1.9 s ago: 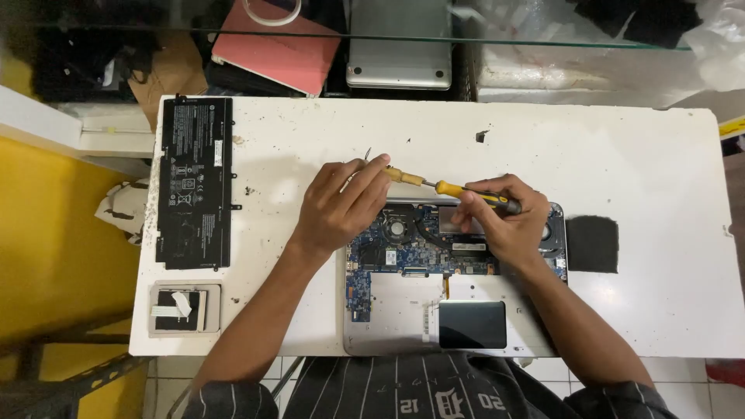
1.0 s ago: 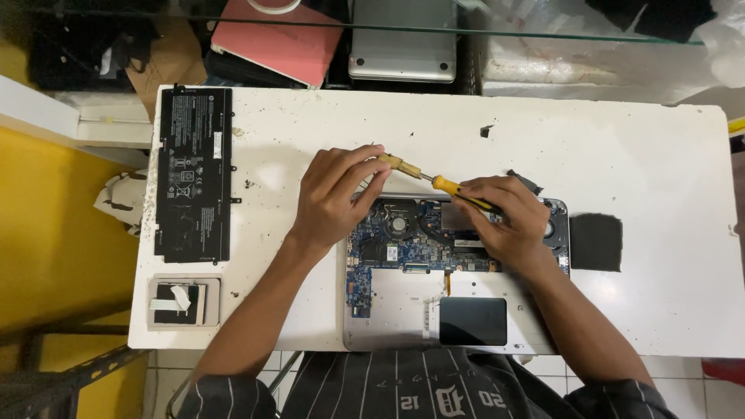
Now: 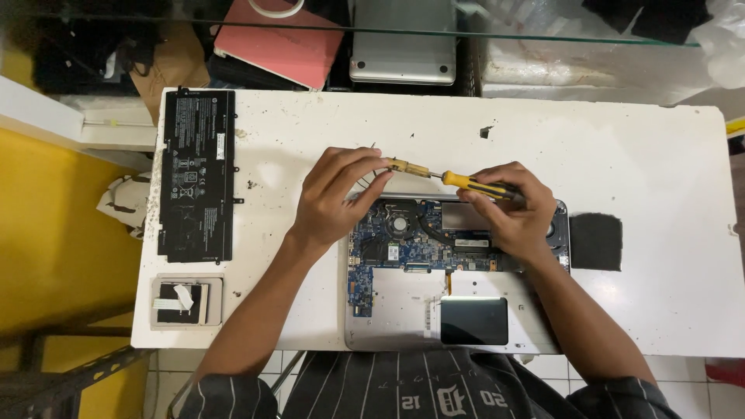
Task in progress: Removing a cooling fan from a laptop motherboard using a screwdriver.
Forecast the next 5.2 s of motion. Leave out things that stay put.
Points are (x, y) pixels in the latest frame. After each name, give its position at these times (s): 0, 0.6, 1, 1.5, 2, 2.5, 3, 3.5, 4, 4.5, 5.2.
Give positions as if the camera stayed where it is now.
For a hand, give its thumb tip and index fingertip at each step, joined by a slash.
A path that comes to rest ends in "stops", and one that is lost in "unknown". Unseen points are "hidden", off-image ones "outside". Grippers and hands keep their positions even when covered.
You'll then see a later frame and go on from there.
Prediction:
yellow and black screwdriver: (454, 179) (456, 182) (458, 191) (459, 190) (459, 191) (460, 187) (456, 183) (458, 182) (468, 183) (564, 173) (609, 231)
left hand: (390, 171)/(389, 163) (390, 177)/(392, 172) (393, 184)/(395, 173) (390, 180)/(391, 171) (394, 184)/(393, 174) (392, 190)/(400, 182) (393, 184)/(395, 177) (397, 182)/(399, 169) (404, 189)/(408, 183) (409, 243)/(412, 210) (394, 247)/(413, 198)
right hand: (470, 194)/(483, 181) (477, 196)/(493, 183) (482, 201)/(499, 196) (484, 201)/(500, 196) (482, 203)/(505, 198) (486, 197)/(507, 190) (479, 192)/(494, 181) (486, 185)/(492, 174) (501, 184)/(501, 172) (622, 143)/(584, 144) (584, 206)/(591, 234)

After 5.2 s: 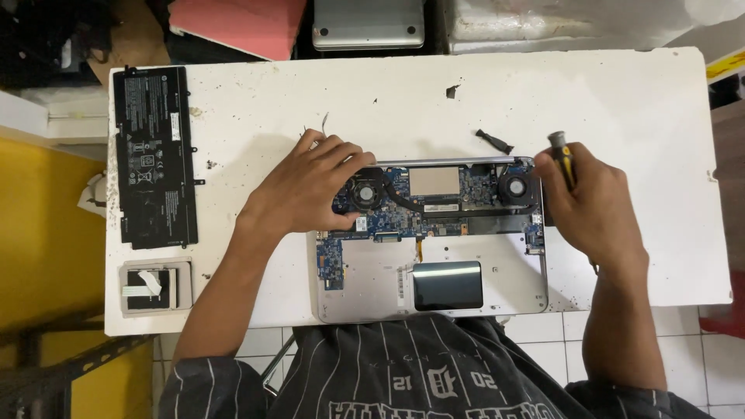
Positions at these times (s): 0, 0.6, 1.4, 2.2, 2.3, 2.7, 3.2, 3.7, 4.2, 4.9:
yellow and black screwdriver: (570, 180) (565, 219) (519, 218) (454, 178) (448, 179) (440, 182) (435, 183) (430, 182) (429, 206) (434, 197)
opened silver laptop with exposed motherboard: (428, 237) (428, 238) (382, 238) (377, 241) stops
left hand: (357, 216)/(371, 164) (369, 244)/(380, 166) (344, 227)/(339, 162) (396, 225)/(377, 162) (397, 226)/(380, 164) (396, 226)/(379, 163) (397, 225)/(382, 165) (399, 226)/(385, 165) (407, 226)/(409, 181) (404, 226)/(413, 192)
right hand: (544, 157)/(554, 186) (548, 202)/(554, 226) (501, 200)/(506, 228) (468, 184)/(488, 147) (460, 186)/(474, 152) (449, 184)/(459, 153) (446, 181)/(460, 149) (445, 190)/(454, 158) (458, 201)/(442, 199) (482, 173)/(450, 184)

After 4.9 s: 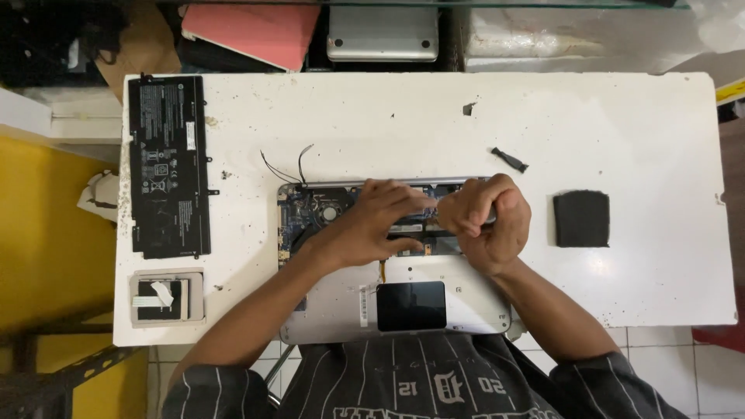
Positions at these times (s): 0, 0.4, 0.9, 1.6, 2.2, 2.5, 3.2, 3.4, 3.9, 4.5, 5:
left hand: (425, 244)/(434, 211) (421, 246)/(421, 214) (416, 241)/(413, 224) (412, 235)/(410, 225) (417, 233)/(413, 223) (417, 236)/(415, 223) (416, 235)/(417, 226) (413, 235)/(417, 226) (414, 236)/(416, 225) (411, 235)/(414, 226) (403, 235)/(414, 227)
right hand: (513, 200)/(479, 208) (519, 196)/(471, 218) (484, 216)/(473, 194) (498, 192)/(465, 199) (517, 231)/(468, 203) (498, 230)/(468, 215) (515, 200)/(469, 216) (499, 232)/(487, 201) (505, 202)/(463, 220) (489, 230)/(480, 206) (484, 226)/(473, 206)

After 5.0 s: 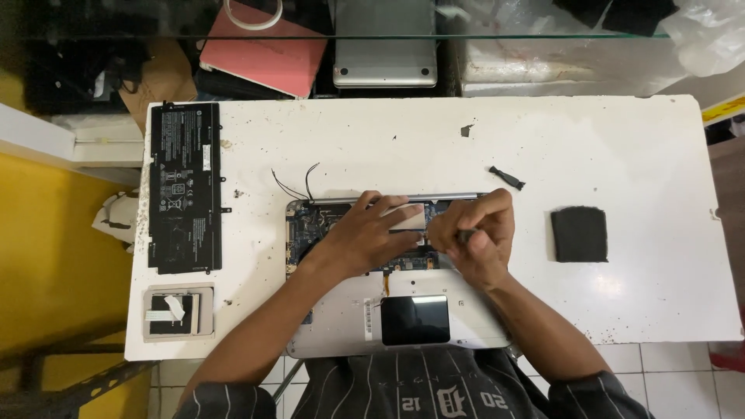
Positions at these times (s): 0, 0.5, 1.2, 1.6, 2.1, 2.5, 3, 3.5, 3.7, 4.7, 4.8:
right hand: (480, 235)/(470, 217) (495, 219)/(456, 242) (485, 244)/(481, 215) (487, 245)/(479, 217) (488, 231)/(474, 217) (494, 222)/(466, 226) (500, 221)/(465, 226) (486, 234)/(473, 216) (501, 219)/(462, 229) (501, 217)/(460, 232) (501, 220)/(463, 235)

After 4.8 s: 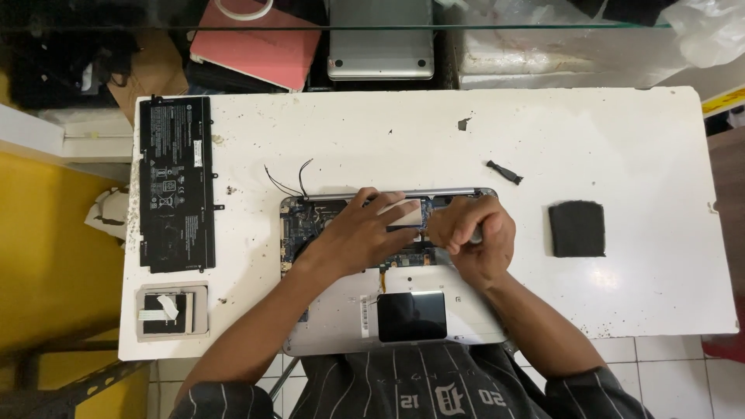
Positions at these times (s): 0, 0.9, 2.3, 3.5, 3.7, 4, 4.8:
right hand: (498, 219)/(460, 233) (472, 241)/(479, 218) (501, 227)/(461, 230) (502, 218)/(463, 229) (489, 235)/(479, 215) (488, 240)/(480, 216) (488, 233)/(475, 218)

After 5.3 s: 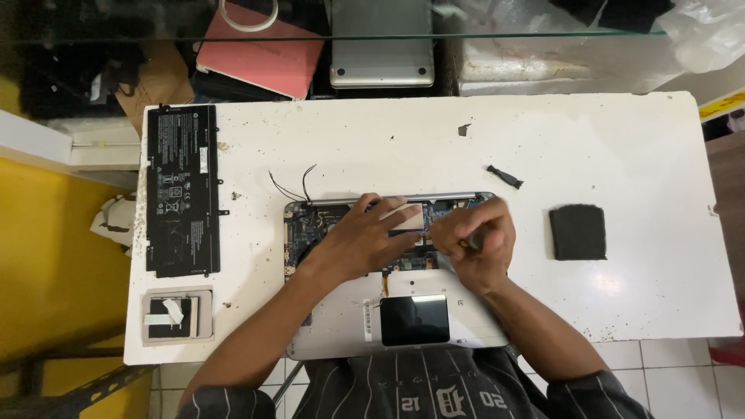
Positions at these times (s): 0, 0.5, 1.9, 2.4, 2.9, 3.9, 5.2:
left hand: (402, 248)/(414, 241) (403, 246)/(414, 240) (410, 248)/(415, 238) (437, 248)/(444, 237) (437, 253)/(439, 221) (485, 249)/(452, 227) (470, 257)/(445, 214)
right hand: (504, 235)/(466, 228) (488, 234)/(473, 220) (491, 230)/(473, 217) (495, 222)/(455, 239) (480, 235)/(478, 218) (498, 252)/(496, 200) (461, 249)/(455, 220)

